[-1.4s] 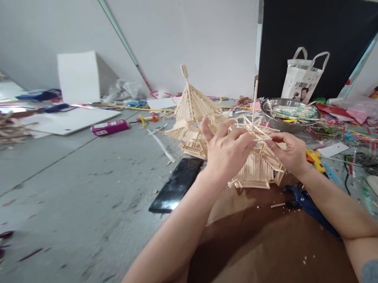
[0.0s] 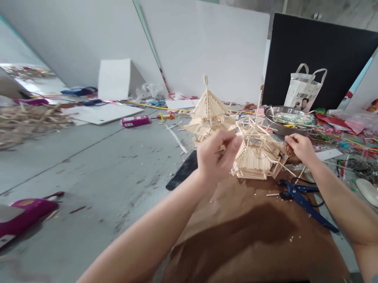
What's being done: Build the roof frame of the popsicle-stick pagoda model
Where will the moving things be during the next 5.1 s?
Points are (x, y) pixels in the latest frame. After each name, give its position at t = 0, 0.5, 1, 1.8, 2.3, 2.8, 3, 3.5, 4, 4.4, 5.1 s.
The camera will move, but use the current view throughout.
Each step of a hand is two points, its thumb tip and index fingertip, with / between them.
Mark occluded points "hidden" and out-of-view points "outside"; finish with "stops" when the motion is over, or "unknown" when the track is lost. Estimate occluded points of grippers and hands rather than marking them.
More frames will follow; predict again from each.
unfinished wooden stick pagoda model: (255, 151) (255, 151) (256, 151) (249, 156) (242, 160) (247, 158) stops
short wooden stick: (273, 195) (273, 195) (273, 195) (273, 195) (273, 195) (273, 195) (273, 195) (276, 187) (262, 165) (253, 155) (251, 151)
left hand: (238, 139)/(235, 146) (242, 180)/(234, 168) (244, 176)/(238, 166) (228, 169)/(227, 164) (220, 166)/(221, 155) (216, 170)/(217, 164) (218, 177)/(219, 168) (230, 191)/(234, 182) (258, 167)/(255, 169) (248, 153)/(244, 155) (245, 151)/(243, 150)
right hand: (285, 138)/(285, 144) (276, 141)/(276, 141) (276, 143)/(276, 143) (276, 160)/(276, 156) (273, 182)/(274, 169) (285, 175)/(285, 181) (277, 186)/(282, 190) (277, 187)/(277, 191) (263, 168)/(262, 168) (258, 156)/(258, 155) (257, 153)/(256, 153)

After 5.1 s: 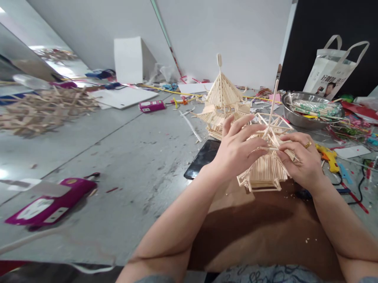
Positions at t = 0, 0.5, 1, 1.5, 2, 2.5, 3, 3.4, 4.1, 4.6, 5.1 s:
short wooden stick: (272, 149) (272, 148) (272, 148) (271, 148) (271, 148) (281, 160) (280, 202) (275, 197) (267, 189) stops
short wooden stick: (321, 168) (321, 168) (321, 168) (321, 168) (321, 168) (321, 168) (321, 168) (321, 168) (322, 160) (322, 155) (262, 134)
left hand: (266, 149)/(264, 147) (266, 147)/(263, 148) (267, 147)/(263, 148) (265, 147)/(263, 144) (267, 148)/(263, 149) (285, 172)/(280, 170) (281, 211)/(278, 213) (270, 197)/(268, 200) (274, 200)/(268, 199) (259, 176)/(259, 177) (251, 136)/(252, 125)
right hand: (280, 153)/(280, 152) (279, 152)/(279, 152) (278, 152)/(278, 151) (278, 152)/(279, 152) (278, 153)/(278, 152) (292, 170)/(289, 168) (325, 208)/(330, 204) (333, 204)/(329, 198) (311, 162)/(307, 162) (323, 159)/(326, 161) (270, 137)/(270, 136)

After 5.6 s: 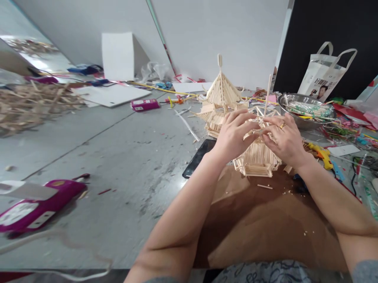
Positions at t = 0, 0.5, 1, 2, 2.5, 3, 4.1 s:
blue cutting pliers: (301, 186) (301, 186) (301, 186) (332, 180) (353, 139) (337, 132) (293, 151)
short wooden stick: (265, 186) (265, 186) (269, 186) (278, 187) (289, 158) (281, 148) (268, 143)
short wooden stick: (260, 130) (296, 138) (315, 167) (317, 165) hidden hidden hidden
left hand: (259, 133)/(258, 129) (270, 145)/(270, 145) (270, 192)/(271, 191) (276, 189)/(278, 192) (301, 165)/(301, 174) (294, 153)/(289, 165) (281, 149)/(279, 156)
right hand: (263, 133)/(263, 133) (300, 144)/(298, 143) (318, 164)/(314, 160) (349, 192)/(338, 183) (350, 160)/(332, 159) (326, 160)/(303, 143) (303, 167)/(297, 147)

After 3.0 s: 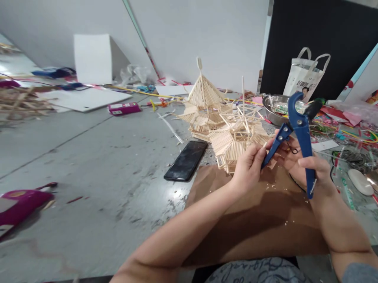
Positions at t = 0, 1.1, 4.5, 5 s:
blue cutting pliers: (298, 126) (268, 144) hidden hidden
short wooden stick: (263, 146) (250, 140) (246, 133) (247, 133)
left hand: (266, 148)/(263, 159) (254, 145)/(255, 152) (246, 132)/(240, 133) (247, 131)/(243, 134)
right hand: (292, 152)/(274, 139) (280, 162)/(273, 144) unknown

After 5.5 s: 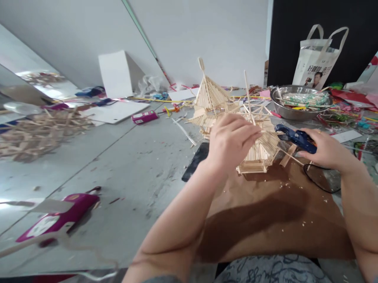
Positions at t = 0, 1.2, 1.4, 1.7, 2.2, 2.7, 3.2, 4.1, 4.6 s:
blue cutting pliers: hidden (281, 147) (281, 147) (282, 146) (281, 147) (280, 147) (297, 129) (282, 167) (282, 167)
short wooden stick: (262, 132) hidden hidden hidden hidden hidden (265, 140) (255, 133) (255, 131)
left hand: (262, 134)/(260, 135) (263, 147)/(266, 152) (262, 147)/(266, 152) (264, 147)/(269, 149) (264, 146)/(268, 151) (269, 146)/(264, 155) (262, 141)/(265, 141) (252, 132)/(251, 134) (252, 133)/(253, 133)

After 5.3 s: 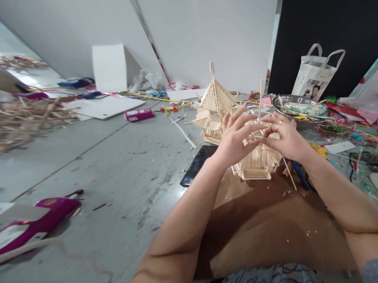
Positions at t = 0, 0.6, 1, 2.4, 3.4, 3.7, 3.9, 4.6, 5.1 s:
left hand: (260, 139)/(262, 130) (256, 137)/(253, 135) (255, 135)/(253, 136) (254, 136)/(252, 136) (254, 134)/(255, 135) (253, 134)/(255, 135) (253, 134)/(255, 135) stops
right hand: (259, 140)/(263, 141) (258, 136)/(263, 141) (260, 137)/(262, 138) (265, 140)/(264, 140) stops

